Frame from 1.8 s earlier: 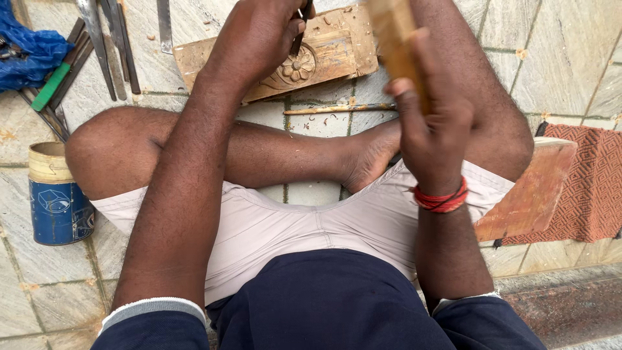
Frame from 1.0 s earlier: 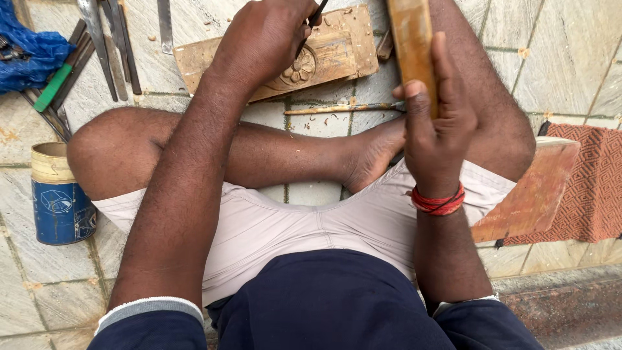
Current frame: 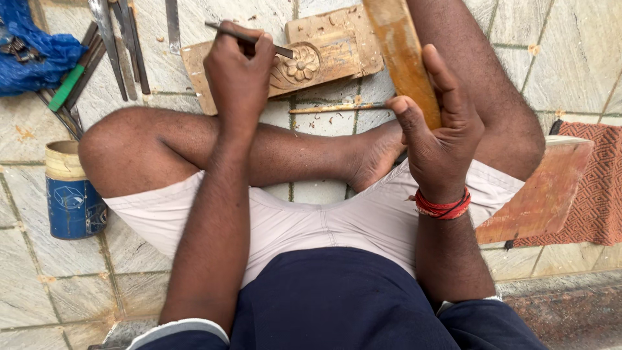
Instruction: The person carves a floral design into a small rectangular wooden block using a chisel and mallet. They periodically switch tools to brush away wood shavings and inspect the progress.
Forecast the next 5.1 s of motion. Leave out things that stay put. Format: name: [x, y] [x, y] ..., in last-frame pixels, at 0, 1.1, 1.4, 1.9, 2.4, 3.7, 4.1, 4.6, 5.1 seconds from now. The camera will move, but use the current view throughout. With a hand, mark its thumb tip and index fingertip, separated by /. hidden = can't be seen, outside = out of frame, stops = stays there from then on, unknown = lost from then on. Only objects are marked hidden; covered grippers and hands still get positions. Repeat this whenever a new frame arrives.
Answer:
flat wooden mallet stick: [398, 44] [237, 36] [228, 36] [228, 60] [200, 47] [241, 69] [386, 40] [389, 49] [444, 52]
narrow dark steel gouge chisel: [250, 40] hidden hidden [272, 56] hidden [270, 63] [258, 24] [293, 28] [316, 31]
left hand: [262, 35]/[257, 37] [277, 53]/[267, 55] [275, 54]/[270, 60] [279, 58]/[268, 56] [278, 55]/[266, 53] [279, 60]/[270, 59] [282, 36]/[269, 19] [294, 41]/[295, 16] [309, 35]/[316, 32]
right hand: [395, 101]/[433, 56] [327, 97]/[311, 57] [335, 94]/[316, 64] [324, 98]/[300, 70] [320, 99]/[299, 69] [336, 102]/[315, 82] [411, 92]/[431, 53] [413, 99]/[428, 69] [445, 91]/[472, 56]

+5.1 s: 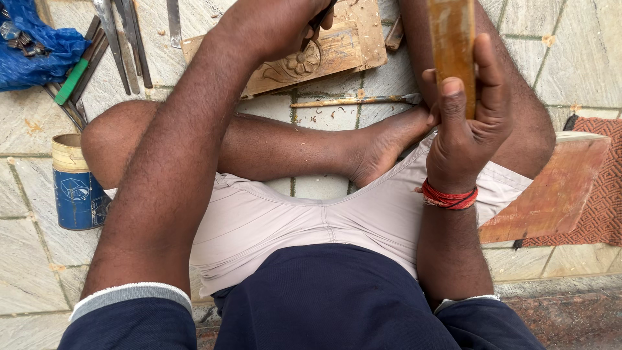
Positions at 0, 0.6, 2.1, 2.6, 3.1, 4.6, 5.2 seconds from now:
flat wooden mallet stick: [452, 39] [441, 36] [438, 29] [423, 33] [382, 6] [362, 10] [362, 10]
narrow dark steel gouge chisel: [319, 19] [332, 15] [313, 2] [247, 24] [251, 62] [304, 86] [305, 83]
left hand: [312, 24]/[319, 20] [313, 30]/[324, 24] [294, 30]/[305, 28] [270, 31]/[267, 27] [272, 61]/[265, 53] [326, 94]/[325, 86] [325, 89]/[323, 79]
right hand: [453, 81]/[484, 42] [443, 81]/[468, 46] [438, 76]/[463, 38] [434, 79]/[452, 41] [401, 77]/[412, 50] [349, 103]/[341, 88] [354, 97]/[350, 84]

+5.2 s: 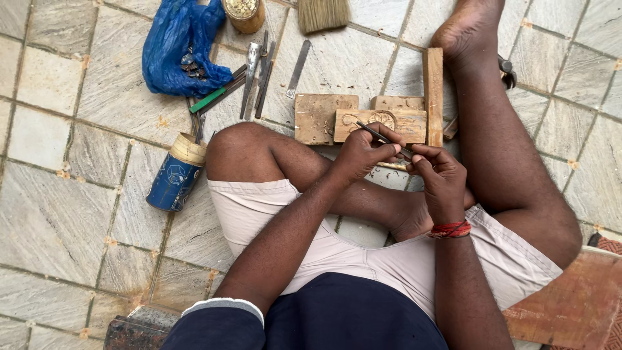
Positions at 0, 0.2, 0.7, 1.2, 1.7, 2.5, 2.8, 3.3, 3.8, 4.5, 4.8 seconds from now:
narrow dark steel gouge chisel: [383, 140] [385, 140] [386, 138] [385, 142] [386, 142] [410, 133] [408, 136] [412, 136] [417, 134] [388, 51] [422, 59]
flat dark steel chisel with flared tip: hidden hidden hidden hidden hidden hidden hidden [231, 145] [266, 147] [336, 148] [346, 154]
left hand: [398, 146]/[397, 140] [397, 147]/[397, 139] [396, 142]/[396, 137] [399, 146]/[400, 141] [404, 153]/[398, 142] [203, 117]/[185, 111] [196, 132]/[177, 135] [218, 159]/[214, 159] [249, 161]/[243, 162] [327, 171]/[334, 175] [336, 175]/[343, 176]
right hand: [417, 157]/[416, 147] [418, 158]/[415, 147] [423, 154]/[420, 143] [424, 157]/[418, 149] [417, 159]/[412, 150] [428, 152]/[424, 145] [429, 151]/[424, 144] [429, 151]/[425, 144] [431, 152]/[428, 145] [392, 74]/[390, 66] [393, 82]/[390, 77]

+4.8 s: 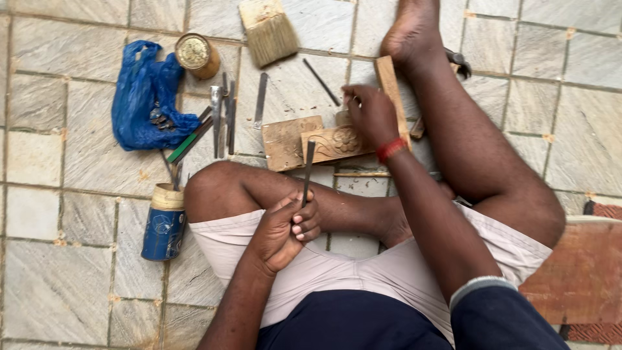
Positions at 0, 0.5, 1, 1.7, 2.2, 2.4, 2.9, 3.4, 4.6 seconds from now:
flat wooden mallet stick: [394, 105] [394, 105] [394, 105] [395, 106] [313, 121] [287, 113] [288, 128] [287, 109] [337, 93]
flat dark steel chisel with flared tip: [307, 175] [358, 182] [310, 158] [316, 132] [318, 139] hidden hidden hidden [318, 118]
left hand: [301, 197]/[308, 197] [341, 190]/[324, 165] [325, 160]/[322, 159] [329, 129]/[322, 130] [329, 133]/[323, 135] [330, 132]/[323, 135] [328, 135]/[322, 137] [330, 129]/[320, 125] [331, 124]/[324, 118]
right hand: [345, 97]/[342, 91] [386, 189]/[377, 181] [405, 161]/[399, 156] [401, 132]/[411, 114] [355, 123]/[330, 109] [354, 126]/[333, 113] [347, 130]/[323, 119] [339, 120]/[329, 110] [367, 104]/[363, 98]

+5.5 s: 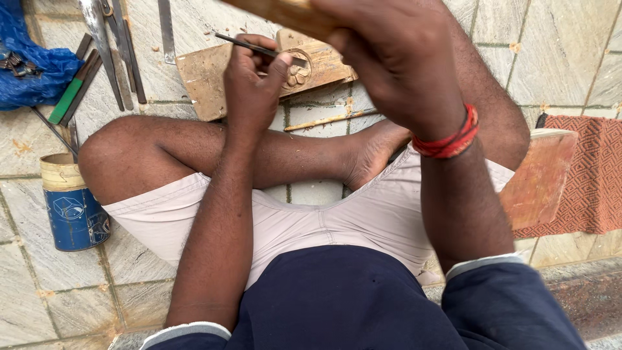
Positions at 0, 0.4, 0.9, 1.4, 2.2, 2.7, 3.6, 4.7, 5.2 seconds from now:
flat wooden mallet stick: [287, 12] [416, 42] [318, 50] [193, 121] [197, 109] [207, 79] [218, 45] [376, 21] [393, 5]
flat dark steel chisel with flared tip: [260, 50] [248, 65] [262, 84] [261, 77] [263, 75] [266, 69] [272, 63] outside outside
left hand: [287, 56]/[273, 48] [262, 56]/[256, 59] [276, 78]/[270, 74] [276, 68]/[269, 70] [278, 68]/[270, 71] [282, 66]/[271, 68] [288, 60]/[274, 53] outside [264, 6]/[244, 26]
right hand: [342, 37]/[332, 12] [431, 69]/[436, 38] [345, 149]/[351, 96] [298, 182]/[263, 159] [284, 175]/[245, 146] [282, 154]/[262, 124] [297, 138]/[283, 99] [375, 90]/[396, 53] [382, 85]/[406, 48]

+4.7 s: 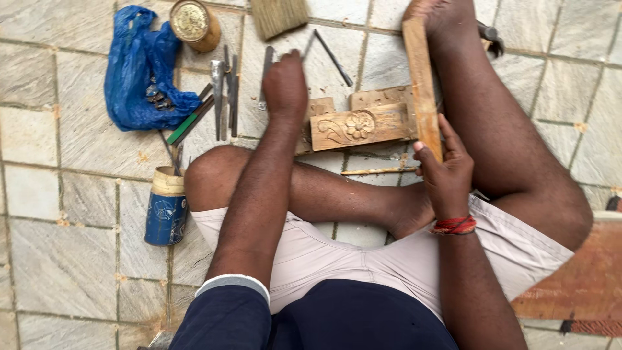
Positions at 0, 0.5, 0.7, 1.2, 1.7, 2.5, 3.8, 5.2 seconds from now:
flat wooden mallet stick: [422, 89] [437, 79] [430, 77] [432, 78] [434, 89] [429, 89] [425, 99] [381, 110]
narrow dark steel gouge chisel: [333, 58] [333, 58] [333, 58] [333, 58] [333, 58] [333, 58] [326, 100] hidden
flat dark steel chisel with flared tip: [306, 49] [290, 60] stops
left hand: [295, 61]/[294, 53] [332, 72]/[315, 85] [341, 64]/[327, 74] [334, 68]/[324, 77] [226, 82]/[225, 76] [272, 86]/[259, 83] [342, 111]/[338, 98] [350, 128]/[353, 123]
right hand: [417, 144]/[439, 115] [422, 141]/[448, 112] [421, 140]/[446, 112] [421, 141]/[444, 111] [423, 147]/[447, 118] [418, 150]/[441, 119] [415, 147]/[438, 114] [397, 176]/[408, 143]

